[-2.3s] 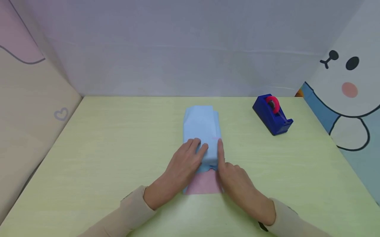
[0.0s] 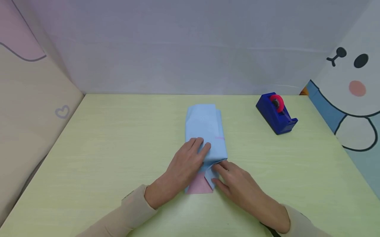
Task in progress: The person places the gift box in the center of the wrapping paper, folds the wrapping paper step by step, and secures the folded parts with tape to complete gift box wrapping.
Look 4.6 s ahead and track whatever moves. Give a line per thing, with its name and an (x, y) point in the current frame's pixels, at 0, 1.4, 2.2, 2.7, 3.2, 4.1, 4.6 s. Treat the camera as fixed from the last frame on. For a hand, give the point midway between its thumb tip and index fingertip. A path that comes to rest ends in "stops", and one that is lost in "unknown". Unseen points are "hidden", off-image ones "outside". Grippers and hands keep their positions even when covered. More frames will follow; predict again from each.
left hand: (203, 150) (204, 148) (203, 148) (203, 149) (198, 151) (185, 163) (189, 173)
right hand: (212, 175) (207, 181) (207, 182) (215, 159) (213, 155) stops

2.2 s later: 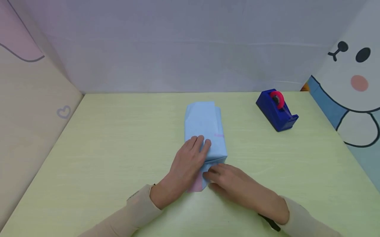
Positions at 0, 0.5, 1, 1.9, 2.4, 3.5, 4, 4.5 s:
left hand: (202, 146) (203, 147) (197, 149) (184, 162) (189, 172) (197, 168) (201, 171) (200, 170)
right hand: (207, 181) (215, 158) (213, 154) stops

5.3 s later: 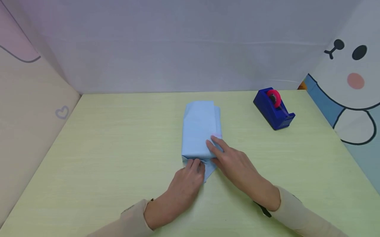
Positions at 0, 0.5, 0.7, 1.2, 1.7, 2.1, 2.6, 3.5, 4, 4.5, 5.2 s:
left hand: (197, 169) (199, 170) (200, 170) (198, 168) (189, 164) (194, 165) (197, 174) (196, 172) (198, 164) (197, 161) (198, 160)

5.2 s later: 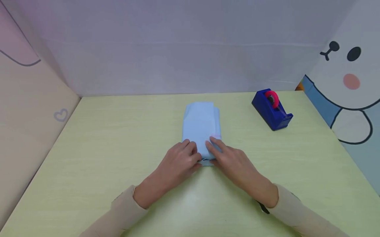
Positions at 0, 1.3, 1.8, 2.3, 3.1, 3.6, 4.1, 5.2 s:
left hand: (198, 161) (194, 155) (196, 154) (198, 154) (195, 163) (192, 162) (195, 157) (196, 153)

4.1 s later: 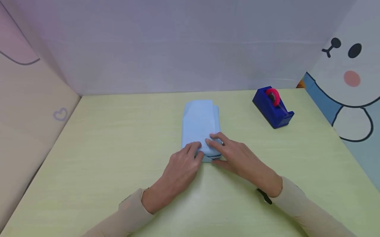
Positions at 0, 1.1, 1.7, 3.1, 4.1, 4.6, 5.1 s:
right hand: (209, 153) (210, 151) (219, 146) (258, 119) (284, 114) (286, 113) (287, 112)

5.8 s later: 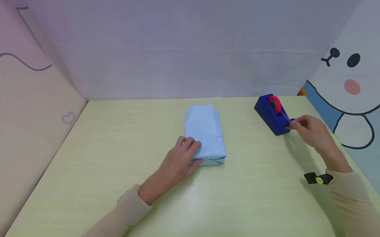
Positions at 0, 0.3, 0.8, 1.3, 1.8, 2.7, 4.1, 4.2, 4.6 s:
piece of clear tape: (287, 121) (288, 122) (286, 124) (287, 125) (287, 126) (287, 127) (286, 129) (284, 130) (275, 135)
right hand: (294, 122) (291, 124) (287, 126) (288, 125) (287, 125) (286, 126) (282, 135) (280, 135) (274, 138)

